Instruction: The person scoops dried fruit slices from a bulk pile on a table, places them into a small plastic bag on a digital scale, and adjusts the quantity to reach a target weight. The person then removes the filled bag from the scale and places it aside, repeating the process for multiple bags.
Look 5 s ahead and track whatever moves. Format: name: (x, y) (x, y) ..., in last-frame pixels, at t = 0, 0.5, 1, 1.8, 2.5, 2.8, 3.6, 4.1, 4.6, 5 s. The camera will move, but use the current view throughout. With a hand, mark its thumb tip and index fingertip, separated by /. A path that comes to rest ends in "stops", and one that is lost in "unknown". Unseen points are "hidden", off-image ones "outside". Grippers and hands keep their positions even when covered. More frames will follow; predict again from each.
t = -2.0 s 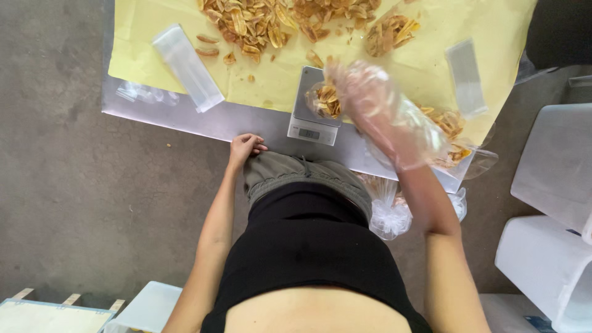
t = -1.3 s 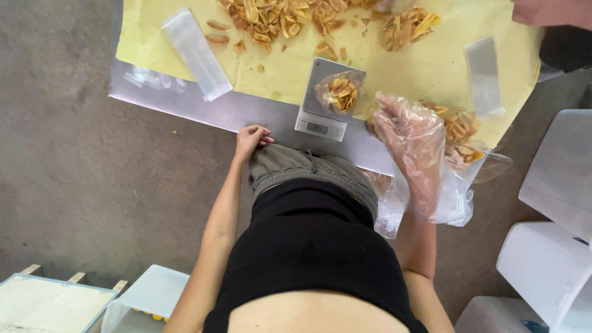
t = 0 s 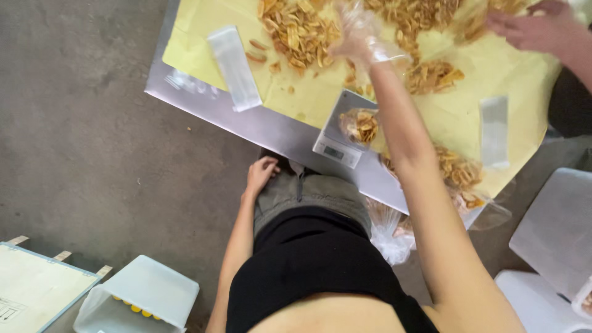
clear bag of dried fruit slices: (360, 126) (360, 126) (360, 126) (360, 126) (360, 126) (360, 126) (360, 126) (360, 126) (376, 124) (455, 118)
handful of dried fruit slices: hidden (349, 46) (414, 112) (421, 148) (402, 145) (416, 153) (426, 165) (425, 157) (413, 132) (493, 127)
left hand: (274, 161)/(277, 159) (251, 190)/(246, 188) (256, 165)/(256, 162) (258, 167)/(259, 162) (258, 166)/(259, 162) (258, 166)/(260, 162) (258, 166)/(260, 161) (258, 166)/(259, 162) (259, 163)/(259, 157) (260, 162)/(259, 156)
right hand: (334, 41)/(339, 31) (346, 62)/(343, 42) (392, 122)/(409, 103) (413, 152)/(428, 133) (392, 140)/(404, 125) (408, 154)/(411, 139) (415, 160)/(415, 160) (409, 143)/(421, 151) (400, 122)/(403, 122) (481, 123)/(483, 124)

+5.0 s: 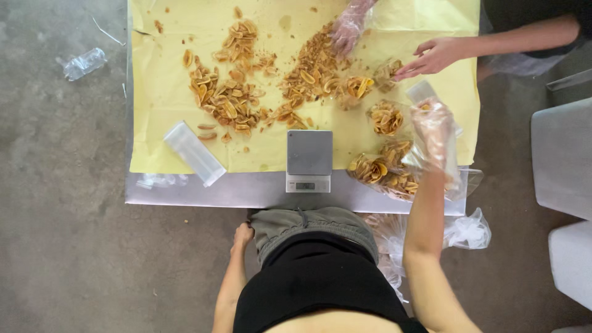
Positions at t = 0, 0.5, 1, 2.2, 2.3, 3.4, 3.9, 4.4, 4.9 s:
clear bag of dried fruit slices: (353, 90) (353, 90) (353, 90) (319, 122) (307, 142) (308, 153) (303, 155) (306, 152) (313, 155)
handful of dried fruit slices: (426, 107) (414, 93) hidden hidden hidden hidden hidden hidden hidden
left hand: (252, 224)/(250, 219) (253, 227)/(254, 223) (252, 224)/(248, 223) (251, 225)/(253, 224) (251, 224)/(253, 223) (254, 219)/(255, 218) (302, 162)/(300, 148) (309, 168)/(300, 148) (308, 169)/(301, 151)
right hand: (414, 109)/(417, 108) (401, 92)/(407, 97) (355, 55)/(353, 31) (345, 131)/(332, 121) (324, 144)/(318, 135) (332, 161)/(331, 152) (310, 152)/(311, 146) (307, 161)/(308, 148) (316, 160)/(316, 154)

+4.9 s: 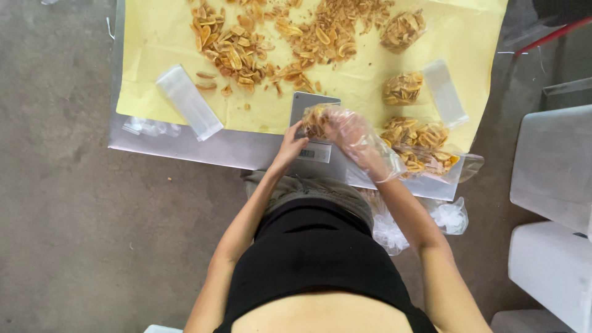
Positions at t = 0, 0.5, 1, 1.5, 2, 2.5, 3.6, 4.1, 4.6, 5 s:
few dried fruit slices: hidden hidden hidden hidden hidden hidden (359, 118) (371, 117) stops
left hand: (308, 137)/(303, 118) (284, 161)/(289, 160) (250, 165)/(256, 162) (248, 163)/(255, 164) (250, 167)/(256, 167) (255, 160)/(257, 167) stops
right hand: (323, 126)/(324, 119) (346, 53)/(347, 36) (352, 127)/(354, 124) (343, 120)/(346, 117) (332, 84)/(333, 85) (303, 62)/(288, 58) (357, 122)/(357, 118) (367, 123)/(373, 117) (371, 124)/(374, 117) (373, 124)/(376, 120)

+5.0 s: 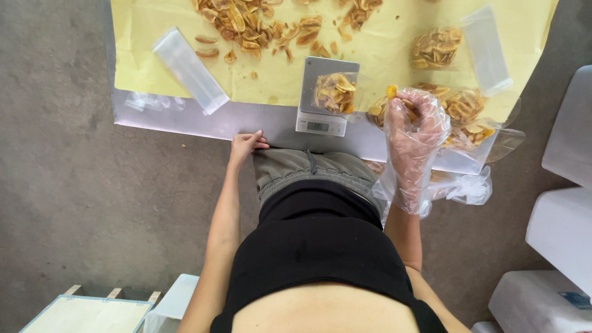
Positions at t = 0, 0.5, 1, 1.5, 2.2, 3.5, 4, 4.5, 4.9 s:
few dried fruit slices: (392, 93) hidden hidden hidden hidden (377, 97) (387, 100) hidden hidden
right hand: (395, 103)/(400, 98) (380, 104)/(378, 93) (396, 103)/(398, 93) (398, 101)/(398, 89) (379, 106)/(379, 94) (386, 105)/(391, 95) (398, 102)/(406, 100) (370, 108)/(378, 97) (381, 105)/(387, 102)

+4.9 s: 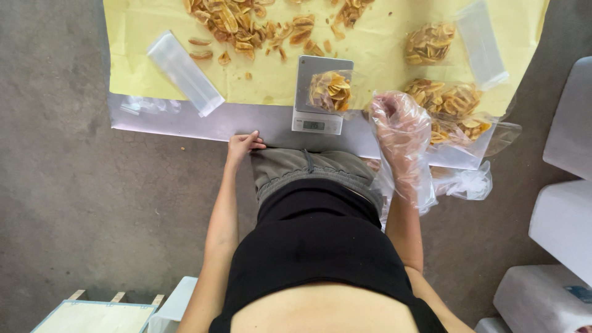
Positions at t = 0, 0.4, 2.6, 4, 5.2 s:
clear bag of dried fruit slices: (429, 43) (429, 43) (429, 43) (429, 43) (339, 67)
clear bag of dried fruit slices: (330, 92) (330, 92) (486, 63) (472, 65) (472, 65)
right hand: (375, 102)/(380, 99) (353, 112)/(372, 96) (431, 44)/(438, 45) (375, 125)/(377, 121) (347, 87)/(361, 69)

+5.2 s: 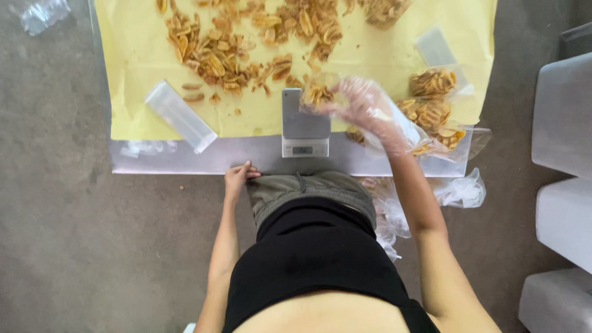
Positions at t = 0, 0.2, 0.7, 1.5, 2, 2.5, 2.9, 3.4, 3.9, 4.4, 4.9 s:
clear bag of dried fruit slices: (318, 95) (321, 98) (408, 72) hidden hidden (403, 80) stops
clear bag of dried fruit slices: (386, 10) (386, 10) (386, 10) (383, 7) (361, 50) (323, 100) (320, 98) (301, 112) (298, 111) (305, 118) (308, 119)
right hand: (327, 112)/(338, 94) (334, 101)/(340, 97) (408, 82)/(415, 85) outside (390, 33)/(395, 31) (340, 120)/(340, 103) (325, 114)/(335, 96) (303, 135)/(300, 127) (297, 118)/(300, 109) (304, 120)/(307, 116) (322, 107)/(326, 114)

